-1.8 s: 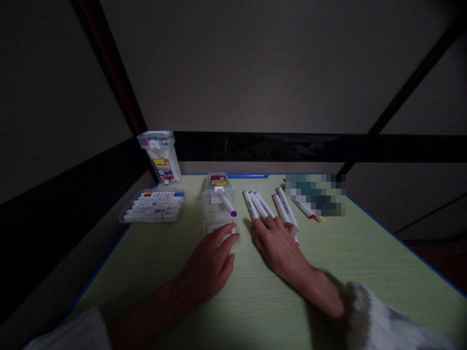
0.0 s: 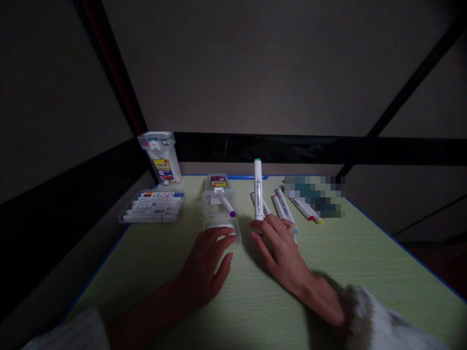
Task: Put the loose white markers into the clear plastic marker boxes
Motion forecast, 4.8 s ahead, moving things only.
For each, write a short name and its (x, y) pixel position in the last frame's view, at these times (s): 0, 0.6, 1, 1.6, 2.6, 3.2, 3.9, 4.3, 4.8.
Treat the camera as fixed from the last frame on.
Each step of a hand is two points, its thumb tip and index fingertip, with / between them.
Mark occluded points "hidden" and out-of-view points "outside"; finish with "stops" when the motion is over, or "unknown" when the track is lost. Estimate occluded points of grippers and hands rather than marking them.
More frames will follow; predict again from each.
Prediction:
white marker with green ends: (259, 194) (235, 209) (220, 224) (223, 223) (254, 234) (257, 240) (252, 234) stops
left hand: (226, 254)/(239, 240) (231, 255)/(238, 237) (234, 245)/(231, 229) (234, 246)/(232, 229) (242, 260)/(248, 252) (237, 256)/(239, 249) (231, 245)/(234, 240) stops
right hand: (255, 234)/(248, 232) (245, 255)/(236, 253) (239, 267)/(234, 266) (239, 272)/(228, 266) (242, 253)/(248, 261) (251, 244)/(251, 238) (265, 226)/(262, 224) (267, 223)/(262, 225) (270, 220)/(264, 225)

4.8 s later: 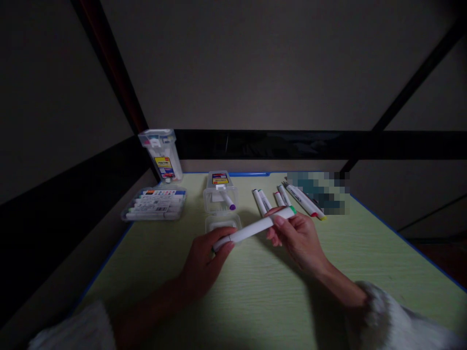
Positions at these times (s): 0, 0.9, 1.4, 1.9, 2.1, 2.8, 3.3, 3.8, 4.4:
left hand: (231, 242)/(237, 234) (236, 244)/(237, 242) (235, 243)/(237, 239) (234, 243)/(237, 240) (233, 243)/(237, 239) (234, 244)/(239, 236) (233, 244)/(240, 235) (232, 246)/(244, 233) (218, 243)/(234, 231)
right hand: (271, 215)/(265, 221) (269, 218)/(264, 224) (273, 217)/(265, 223) (264, 223)/(266, 226) (266, 222)/(266, 226) (273, 217)/(270, 222) (273, 220)/(270, 222) (273, 223)/(269, 223) (267, 238)/(261, 232)

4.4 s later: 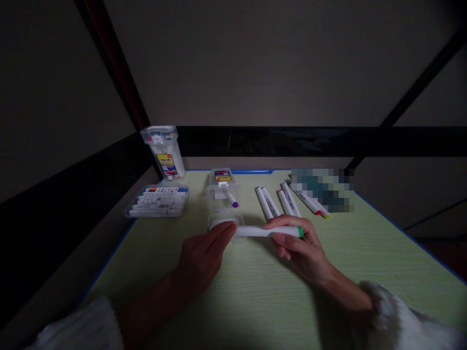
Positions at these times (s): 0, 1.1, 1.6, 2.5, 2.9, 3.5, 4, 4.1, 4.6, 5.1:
white marker with green ends: (259, 231) (248, 229) (243, 237) (240, 232) (240, 230) (238, 226) (235, 222) (236, 222) (233, 220) (232, 220)
left hand: (221, 240)/(237, 229) (226, 237)/(234, 212) (226, 238)/(235, 210) (230, 246)/(246, 224) (231, 250)/(249, 229) (234, 252)/(249, 229) (234, 257)/(253, 238) (234, 256)/(253, 238) (233, 253)/(250, 234) (234, 253)/(249, 234)
right hand: (272, 236)/(264, 230) (264, 265)/(252, 240) (267, 298)/(247, 259) (256, 286)/(246, 267) (252, 280)/(241, 261) (251, 259)/(233, 248) (249, 251)/(234, 250) (250, 251)/(234, 249) (250, 249)/(234, 244) (249, 251)/(233, 248)

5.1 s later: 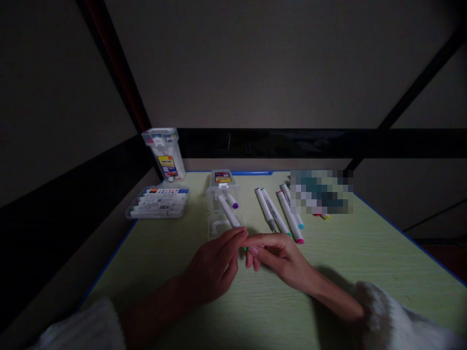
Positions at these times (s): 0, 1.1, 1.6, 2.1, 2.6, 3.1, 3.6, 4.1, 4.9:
white marker with green ends: (233, 221) (225, 213) (224, 211) (222, 209) (221, 205) (220, 200) stops
left hand: (234, 253)/(249, 235) (227, 237)/(237, 228) (224, 234)/(234, 225) (222, 230)/(232, 220) (222, 229)/(232, 216) (224, 230)/(230, 212) (225, 230)/(228, 211) stops
right hand: (249, 251)/(233, 249) (248, 255)/(237, 261) (248, 256)/(236, 264) (246, 259)/(235, 266) (246, 261)/(235, 270) (247, 264)/(235, 272) stops

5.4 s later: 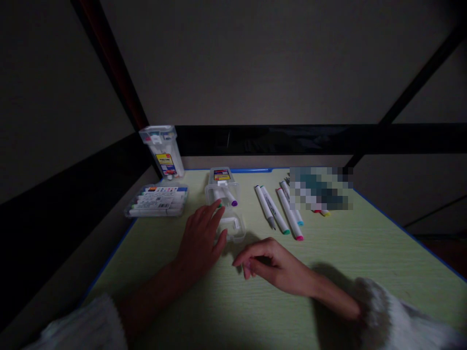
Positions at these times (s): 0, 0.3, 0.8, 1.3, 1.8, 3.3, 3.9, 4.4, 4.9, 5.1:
left hand: (223, 229)/(226, 210) (225, 232)/(232, 226) (227, 237)/(233, 241) stops
right hand: (244, 263)/(232, 272) (244, 261)/(233, 270) (254, 242)/(242, 244) (272, 223)/(265, 218) (273, 223)/(272, 216) (272, 225)/(275, 229) (265, 225)/(275, 228) (268, 223)/(274, 230) stops

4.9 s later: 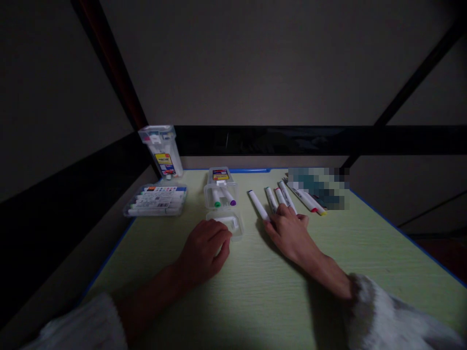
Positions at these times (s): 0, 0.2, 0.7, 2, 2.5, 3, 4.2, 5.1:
white marker with gray ends: (260, 208) (259, 204) (255, 199) (238, 218) (242, 223) (244, 225) (244, 229) (246, 247)
left hand: (227, 238)/(232, 242) (226, 238)/(232, 242) (224, 236)/(234, 228) (219, 225)/(218, 201) (229, 236)/(234, 226) (229, 238)/(232, 232) (231, 241)/(235, 234) (239, 267)/(246, 263)
right hand: (266, 220)/(270, 231) (265, 219)/(269, 230) (264, 217)/(265, 227) (258, 225)/(258, 226) (263, 219)/(263, 215) (264, 220)/(263, 216) (264, 221)/(261, 217) (262, 226)/(255, 224)

